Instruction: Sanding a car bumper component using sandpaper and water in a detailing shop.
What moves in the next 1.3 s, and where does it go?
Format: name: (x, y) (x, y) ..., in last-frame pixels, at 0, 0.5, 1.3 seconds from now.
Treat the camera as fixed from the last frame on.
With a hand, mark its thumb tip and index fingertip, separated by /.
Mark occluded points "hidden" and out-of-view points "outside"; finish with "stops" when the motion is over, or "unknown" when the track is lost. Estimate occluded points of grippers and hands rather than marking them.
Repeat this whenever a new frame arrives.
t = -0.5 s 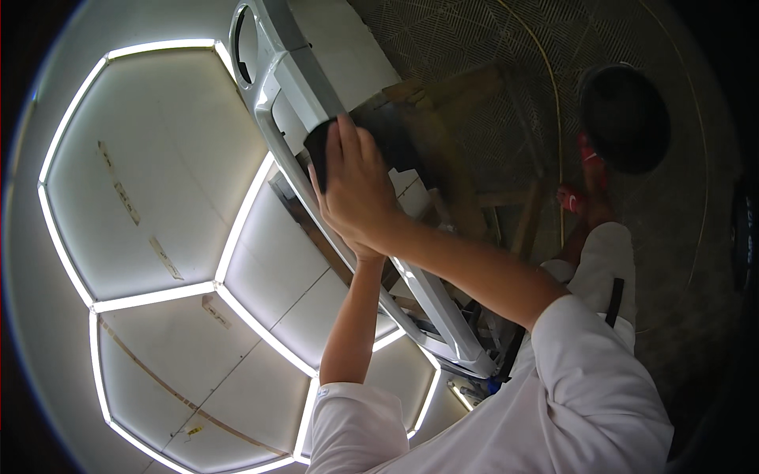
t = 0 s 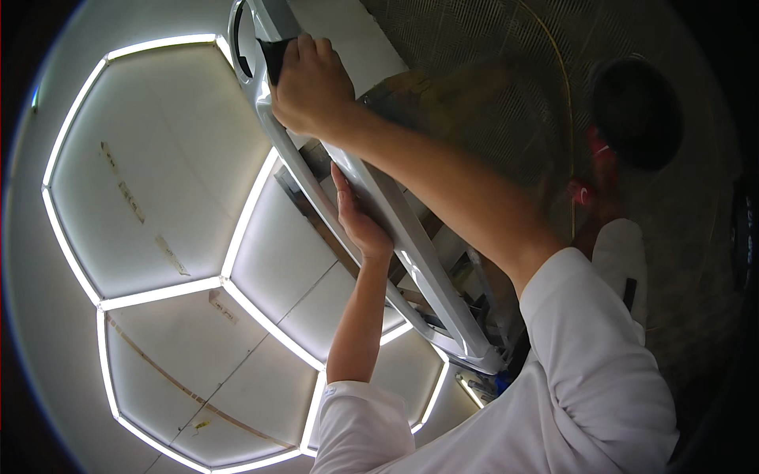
black sandpaper sheet: (276, 58) (274, 113) (272, 114)
left hand: (339, 189)/(345, 158) (325, 201)/(323, 170) (323, 202)/(321, 172)
right hand: (275, 85)/(296, 53) (280, 133)/(291, 86) (266, 134)/(285, 92)

